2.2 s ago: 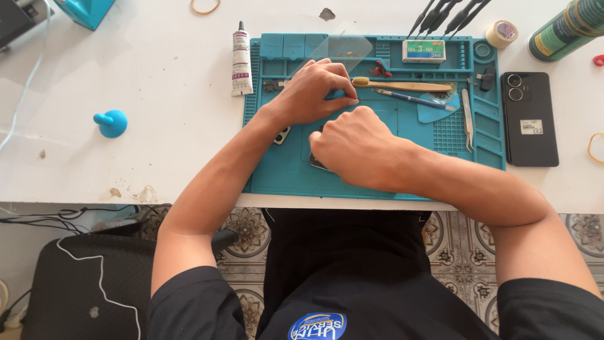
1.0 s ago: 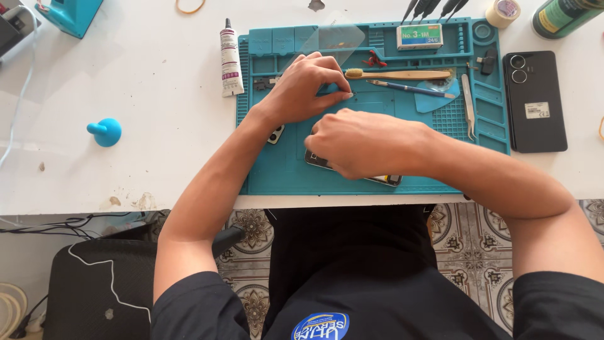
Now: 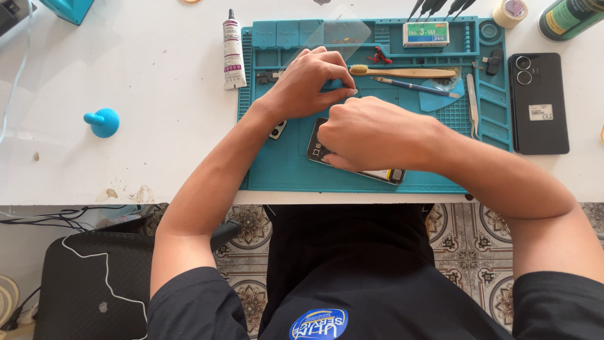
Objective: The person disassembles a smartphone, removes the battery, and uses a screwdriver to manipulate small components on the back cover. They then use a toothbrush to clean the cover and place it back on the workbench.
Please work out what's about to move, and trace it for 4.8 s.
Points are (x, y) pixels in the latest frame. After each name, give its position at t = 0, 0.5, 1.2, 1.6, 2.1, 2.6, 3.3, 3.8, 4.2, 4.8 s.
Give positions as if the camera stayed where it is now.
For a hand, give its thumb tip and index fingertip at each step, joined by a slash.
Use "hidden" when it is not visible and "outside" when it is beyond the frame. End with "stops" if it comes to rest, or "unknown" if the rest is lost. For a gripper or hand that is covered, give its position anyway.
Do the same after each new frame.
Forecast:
black precision screwdriver: hidden hidden hidden hidden hidden hidden (406, 73) (408, 76) (411, 73) (425, 59)
left hand: (350, 95)/(350, 91) (352, 94)/(351, 90) (352, 97)/(351, 92) (350, 95)/(352, 90) (352, 96)/(354, 92) (350, 95)/(353, 91) (356, 89)/(362, 76) (363, 87)/(360, 81) (365, 83)/(365, 70) (349, 62)/(350, 58)
right hand: (332, 162)/(355, 147) (336, 164)/(357, 146) (337, 152)/(352, 146) (339, 152)/(369, 144) (346, 157)/(359, 140) (345, 154)/(372, 136) (389, 80)/(406, 74) (392, 83)/(405, 75) (395, 79)/(408, 71) (410, 67)/(425, 57)

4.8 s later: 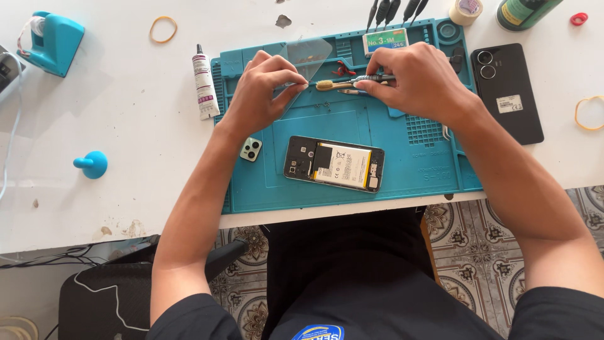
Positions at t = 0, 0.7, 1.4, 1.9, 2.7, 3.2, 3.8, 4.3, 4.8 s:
wooden toothbrush: (347, 85) (347, 85) (349, 72) (281, 29) (342, 54) stops
black precision screwdriver: (372, 79) (363, 79) (394, 50) (379, 75) (381, 76) (388, 72) (385, 57) (385, 61) (384, 65)
small black phone speaker module: (244, 104) (244, 104) (244, 104) (244, 104) (257, 96) (251, 104) (318, 62) (296, 54) (314, 83)
left hand: (304, 90)/(304, 86) (310, 100)/(311, 84) (297, 71)/(295, 69) (226, 25)/(230, 28) (265, 115)/(250, 88) (252, 108)/(247, 103) (323, 61)/(324, 56) (299, 54)/(297, 44) (326, 90)/(329, 80)
right hand: (358, 89)/(373, 77) (364, 84)/(371, 72) (382, 56)/(400, 49) (371, 96)/(393, 75) (373, 95)/(396, 81) (377, 90)/(399, 78) (384, 69)/(394, 58) (383, 74)/(396, 59) (381, 77)/(397, 61)

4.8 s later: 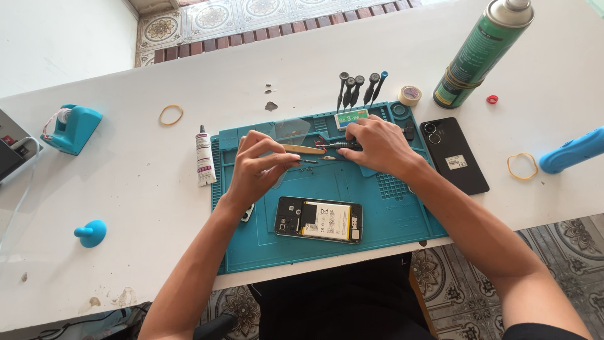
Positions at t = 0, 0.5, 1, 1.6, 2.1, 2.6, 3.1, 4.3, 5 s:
black precision screwdriver: (341, 145) (342, 147) (335, 165) stops
small black phone speaker module: (291, 159) (291, 158) (305, 180) (311, 167) (312, 160) (314, 158) (314, 169) (321, 167) (330, 176)
left hand: (296, 166)/(298, 159) (294, 162)/(294, 156) (306, 178)/(306, 176) (306, 184)/(304, 163) (304, 173)/(300, 158) (303, 171)/(298, 156) (294, 166)/(297, 158) stops
right hand: (341, 154)/(353, 141) (335, 155)/(343, 134) (315, 192)/(308, 180) (321, 179)/(319, 163) (323, 171)/(323, 155) (325, 167)/(323, 150) (321, 177)/(323, 161) (328, 176)/(332, 163) (340, 185)/(348, 173)

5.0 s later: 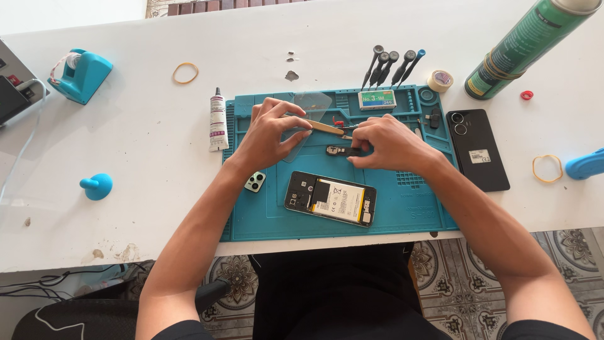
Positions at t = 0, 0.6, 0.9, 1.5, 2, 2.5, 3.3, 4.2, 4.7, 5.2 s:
wooden toothbrush: (315, 125) (315, 125) (315, 125) (315, 125) (315, 125) (302, 123) (345, 97) (337, 119) (376, 158) (381, 123)
clear plastic phone back cover: (308, 114) (308, 114) (308, 114) (308, 114) (308, 114) (308, 114) (299, 123) (277, 111) (267, 109) (264, 110)
small black phone speaker module: (343, 151) (357, 125) (377, 101) (364, 121) stops
left hand: (307, 137)/(308, 131) (307, 139)/(308, 132) (306, 141)/(307, 135) (306, 143)/(307, 136) (305, 134)/(291, 109) (278, 126)/(273, 118) (307, 157)/(266, 120) (263, 97)/(258, 92) (279, 103)/(284, 96) (275, 101)/(282, 95)
right hand: (351, 161)/(360, 151) (365, 116)/(377, 124) (388, 104)/(393, 104) (371, 127)/(368, 113) (359, 134)/(362, 126) (355, 137)/(356, 130) (363, 112)/(368, 114) (359, 126)/(371, 127) (389, 128)/(417, 129) (407, 98)/(424, 107)

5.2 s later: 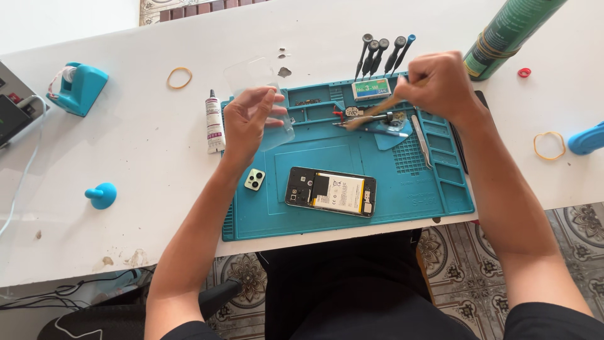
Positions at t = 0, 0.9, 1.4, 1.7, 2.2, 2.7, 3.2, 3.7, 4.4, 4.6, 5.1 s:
wooden toothbrush: (377, 110) (336, 107) (335, 109) (332, 97) (323, 112) (344, 152) stops
clear plastic phone back cover: (260, 104) (284, 119) (288, 116) (299, 117) (303, 117) (270, 93) (274, 91) (281, 102) (299, 116) stops
blue-handled craft knife: (372, 130) (372, 130) (372, 130) (372, 130) (372, 130) (372, 130) (369, 131) (360, 112) (362, 121) stops
left hand: (270, 95)/(277, 89) (292, 131)/(301, 97) (289, 144)/(307, 93) (264, 111)/(317, 101) (257, 111)/(319, 103) (243, 94)/(285, 79) (256, 94)/(290, 87) (287, 104)/(298, 97) (305, 122)/(313, 116) stops
right hand: (402, 82)/(420, 90) (362, 100)/(367, 102) (362, 101)/(368, 103) (360, 98)/(367, 102) (351, 110)/(361, 111) (364, 124)/(378, 121) (369, 138)/(371, 130) (356, 123)/(353, 113) (346, 123)/(338, 113) stops

